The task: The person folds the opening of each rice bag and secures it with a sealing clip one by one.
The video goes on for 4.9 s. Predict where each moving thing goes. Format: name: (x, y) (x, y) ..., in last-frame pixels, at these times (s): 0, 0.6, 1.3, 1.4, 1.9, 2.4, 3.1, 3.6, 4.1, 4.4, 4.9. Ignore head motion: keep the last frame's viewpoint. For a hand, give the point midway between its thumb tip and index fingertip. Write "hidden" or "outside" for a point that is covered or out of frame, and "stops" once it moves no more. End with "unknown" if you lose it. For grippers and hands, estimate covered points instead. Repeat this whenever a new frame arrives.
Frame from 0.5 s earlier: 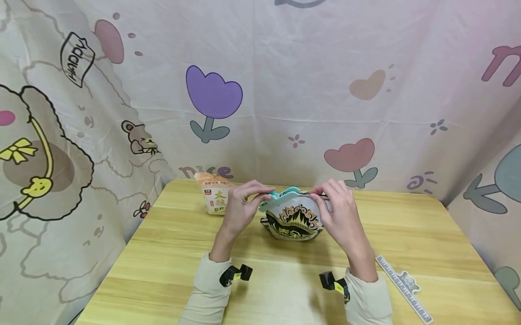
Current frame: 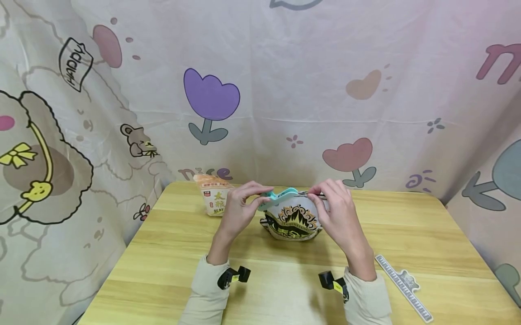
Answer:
large white rice bag with black and gold print: (293, 218) (294, 219) (300, 219) (301, 218) (303, 217) (303, 214) (307, 206) (325, 198) (341, 190) (348, 190) (352, 187)
teal sealing clip: (279, 196) (280, 195) hidden hidden hidden hidden hidden hidden hidden hidden (320, 163)
left hand: (266, 195) (270, 196) (299, 196) (299, 196) (298, 193) (298, 189) (307, 176) (326, 164) (340, 159) (345, 159) (350, 157)

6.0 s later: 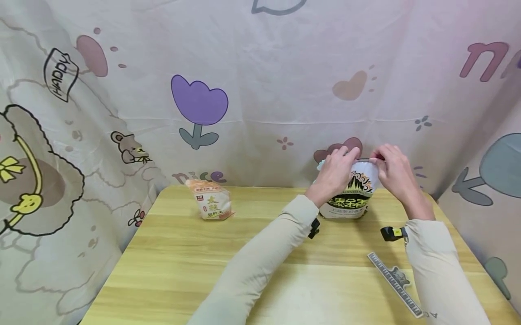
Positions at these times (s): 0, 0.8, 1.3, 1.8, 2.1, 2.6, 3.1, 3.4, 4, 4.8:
large white rice bag with black and gold print: (352, 190) (383, 190) (378, 194) (377, 199) stops
teal sealing clip: (321, 165) (349, 165) (360, 168) (372, 171) (362, 176) stops
left hand: (353, 160) (380, 162) (380, 169) (365, 169) (342, 176) (296, 183) (262, 191) (246, 191) (213, 186) (181, 180)
right hand: (371, 159) (400, 159) (406, 165) (405, 167) (397, 176) (369, 188) (339, 195) (326, 197) (285, 197) (231, 190)

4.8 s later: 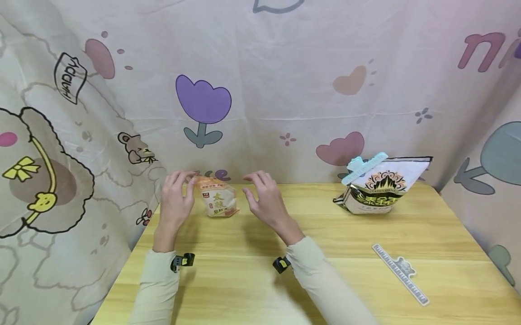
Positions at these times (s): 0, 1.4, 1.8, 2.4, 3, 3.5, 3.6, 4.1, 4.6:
small orange and white rice bag: (217, 197) (207, 195) (211, 196) (236, 206) (265, 213) (285, 216) stops
left hand: (188, 177) (196, 182) (202, 183) (229, 191) (259, 196) (280, 201) stops
right hand: (237, 185) (203, 182) (210, 183) (237, 192) (267, 198) (289, 202) (290, 202) (293, 203) (294, 207)

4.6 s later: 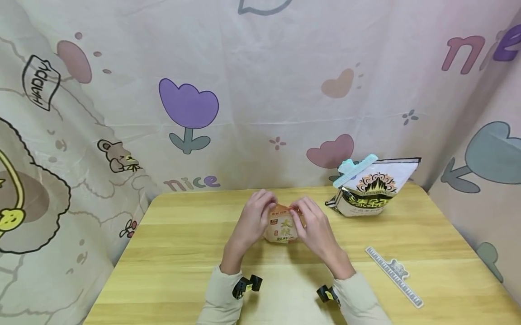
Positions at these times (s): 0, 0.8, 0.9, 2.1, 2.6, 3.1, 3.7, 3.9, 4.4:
right hand: (286, 212) (289, 214) (290, 215) (285, 212) (280, 212) (283, 213) (292, 219) (295, 221) (298, 223)

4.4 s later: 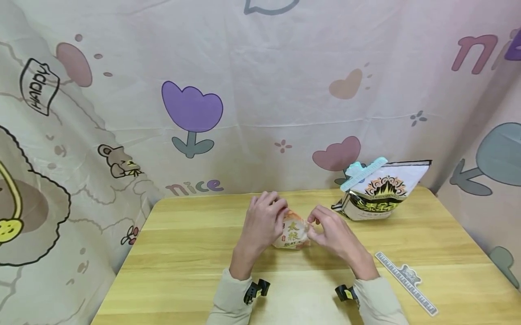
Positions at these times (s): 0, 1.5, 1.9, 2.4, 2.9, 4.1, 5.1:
right hand: (306, 228) (292, 221) (294, 222) (298, 225) (304, 229) (308, 231) (321, 237)

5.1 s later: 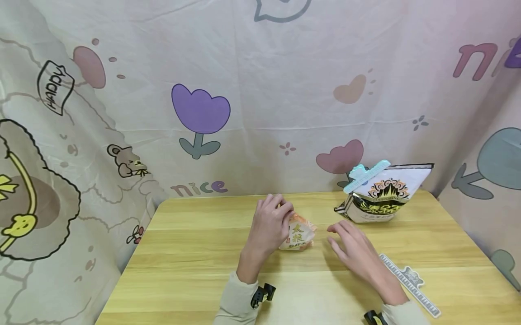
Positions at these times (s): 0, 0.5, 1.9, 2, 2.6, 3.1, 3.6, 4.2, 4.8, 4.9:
right hand: (325, 237) (339, 245) (389, 271) (392, 272) (403, 278) (405, 279) (408, 280) (412, 276) stops

